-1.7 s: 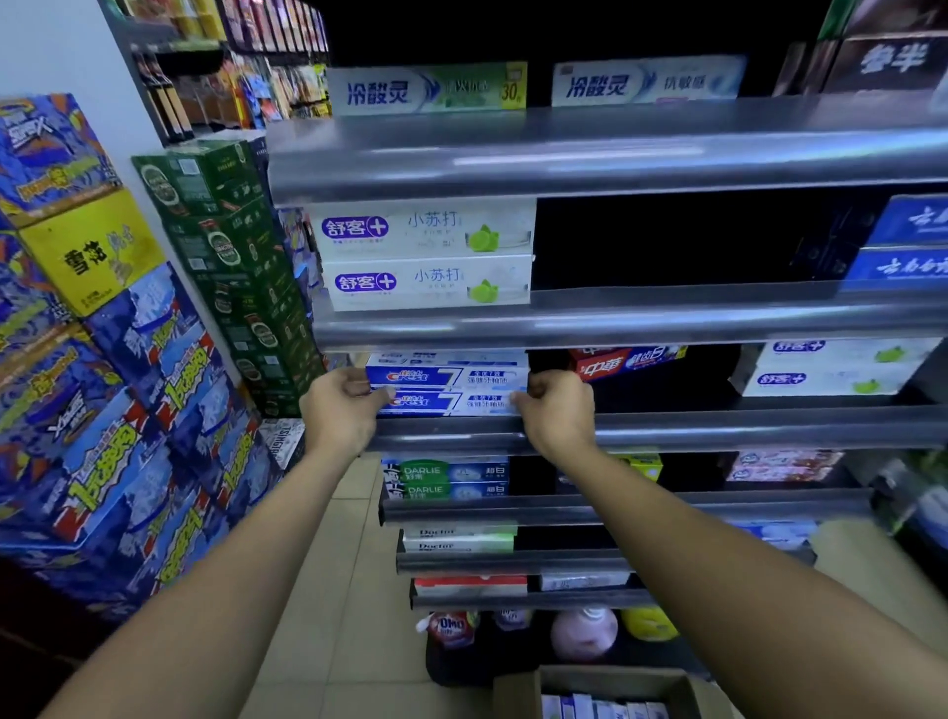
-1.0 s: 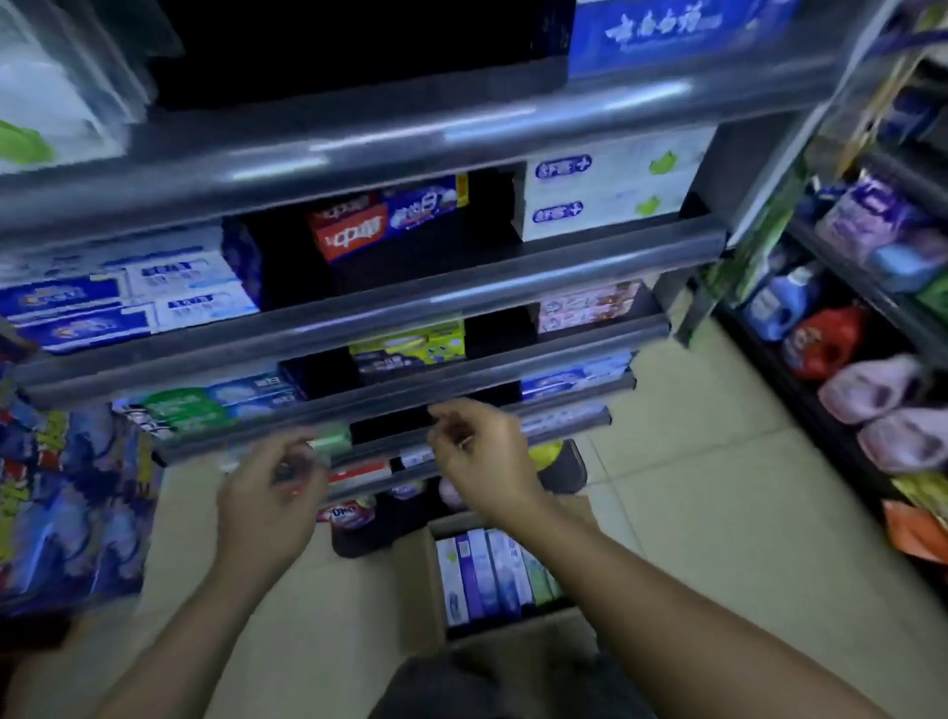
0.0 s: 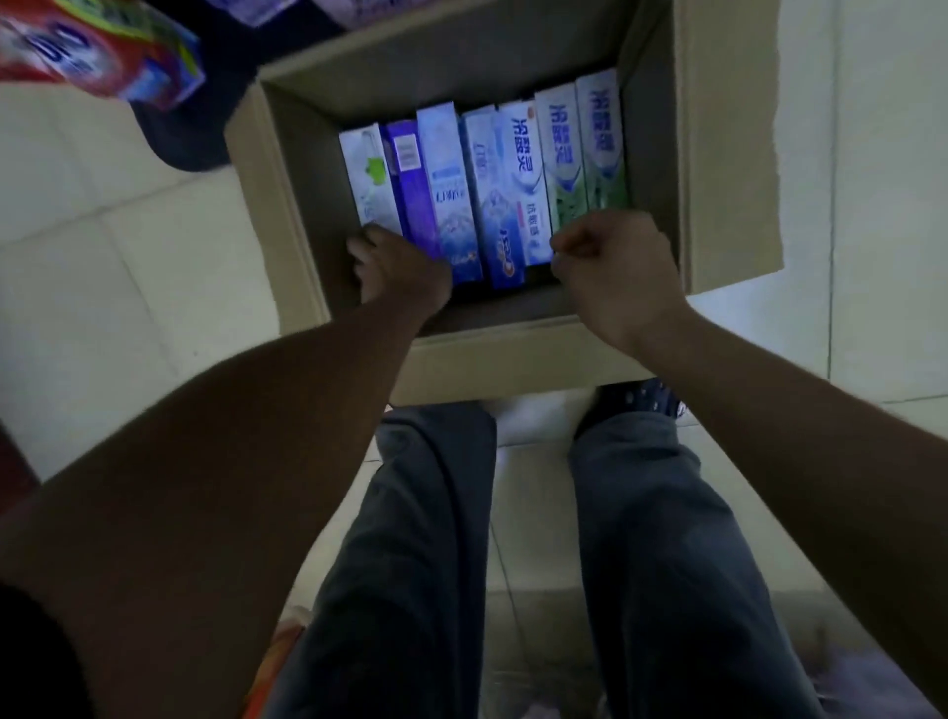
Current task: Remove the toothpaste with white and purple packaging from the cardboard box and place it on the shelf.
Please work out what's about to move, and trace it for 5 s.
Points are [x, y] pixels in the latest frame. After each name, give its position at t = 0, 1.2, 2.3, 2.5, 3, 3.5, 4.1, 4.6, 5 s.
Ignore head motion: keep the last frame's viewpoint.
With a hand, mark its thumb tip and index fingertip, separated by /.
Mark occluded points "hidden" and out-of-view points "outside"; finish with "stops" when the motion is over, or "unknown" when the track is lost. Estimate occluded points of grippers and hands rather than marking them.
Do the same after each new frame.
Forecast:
white and purple toothpaste box: [370, 181] [548, 232] hidden hidden hidden hidden hidden hidden hidden
white and purple toothpaste box: [412, 185] [412, 185] [138, 224] hidden hidden hidden hidden hidden hidden
left hand: [441, 267]/[376, 236] [490, 292]/[466, 221] outside unknown
right hand: [563, 257]/[549, 250] [570, 219]/[584, 205] unknown

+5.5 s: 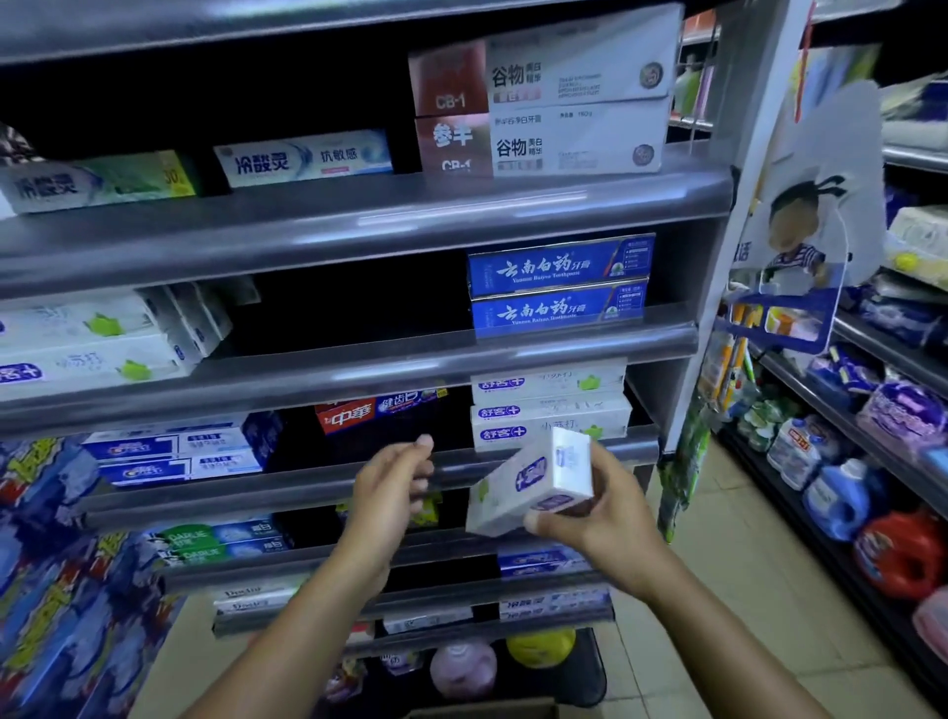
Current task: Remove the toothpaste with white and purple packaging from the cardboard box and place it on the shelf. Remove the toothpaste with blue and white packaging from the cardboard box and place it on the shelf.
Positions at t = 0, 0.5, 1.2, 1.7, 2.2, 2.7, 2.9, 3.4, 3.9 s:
white and purple toothpaste box: [530, 482] [535, 481] [565, 479] [562, 427] [549, 395] [521, 397] stops
left hand: [426, 439]/[435, 452] [459, 492]/[461, 478] [547, 456]/[516, 385] [497, 437]/[479, 414] [491, 415]/[477, 404] [449, 464]/[447, 440] [420, 620]/[426, 599] outside outside
right hand: [526, 525]/[541, 457] [585, 520]/[589, 450] [588, 456]/[601, 414] [624, 449]/[643, 429] [608, 408]/[620, 391] [611, 455]/[631, 436] [547, 603]/[550, 595] outside outside

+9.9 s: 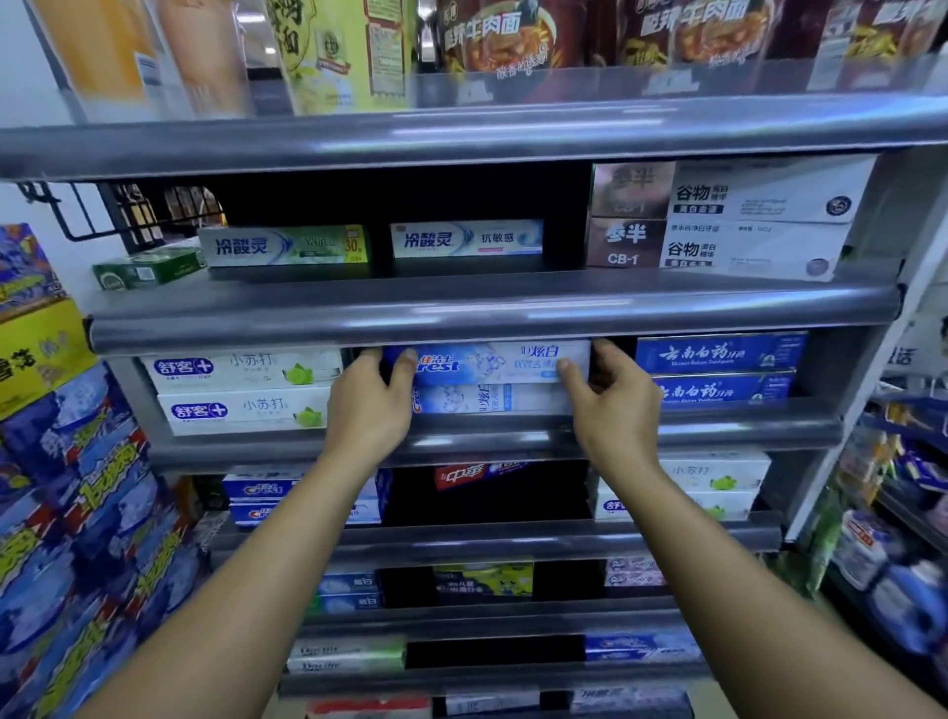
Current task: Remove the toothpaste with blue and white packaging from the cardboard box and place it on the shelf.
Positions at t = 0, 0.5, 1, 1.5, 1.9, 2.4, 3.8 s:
left hand: [406, 346]/[397, 377] [408, 369]/[392, 364] [405, 396]/[391, 368] outside outside outside outside
right hand: [565, 357]/[572, 361] [552, 368]/[563, 362] [554, 388]/[570, 366] outside outside outside outside

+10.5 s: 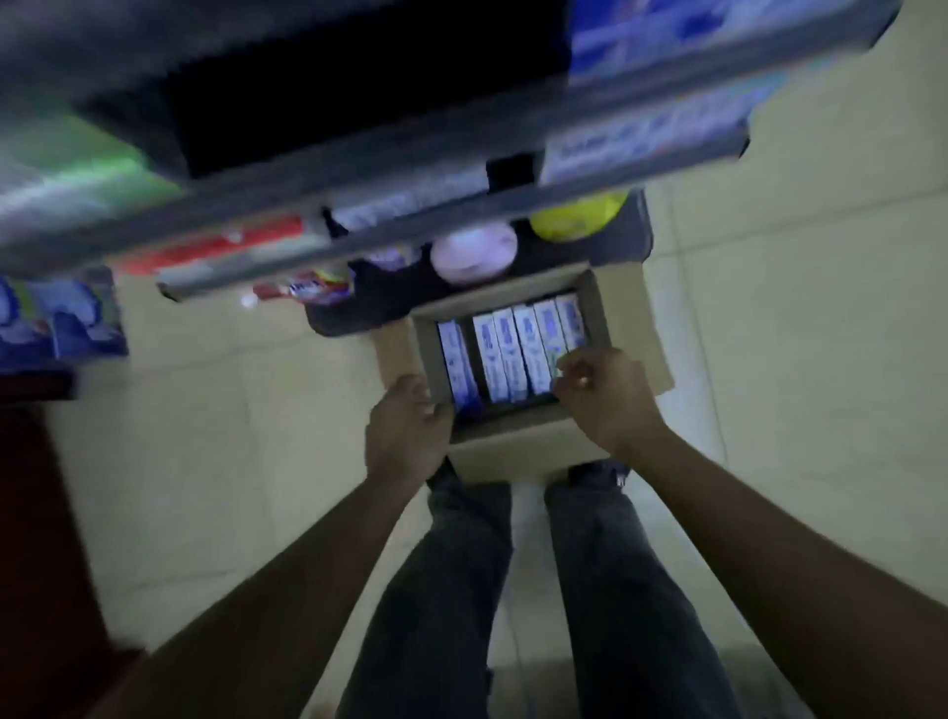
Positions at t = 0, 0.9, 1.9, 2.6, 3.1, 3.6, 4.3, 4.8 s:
light blue Crest toothpaste box: [458, 366] [455, 348] [549, 367] [545, 365] [515, 316] hidden hidden hidden
light blue Crest toothpaste box: hidden hidden [461, 357] [468, 371] [340, 379] hidden hidden hidden
left hand: [442, 407]/[436, 395] [484, 383]/[451, 380] [485, 393]/[473, 388] [474, 384]/[447, 382] [328, 400]/[267, 351] unknown
right hand: [560, 384]/[562, 385] [539, 391]/[538, 385] [554, 385]/[561, 390] [575, 382]/[577, 373] [576, 469]/[566, 415] unknown

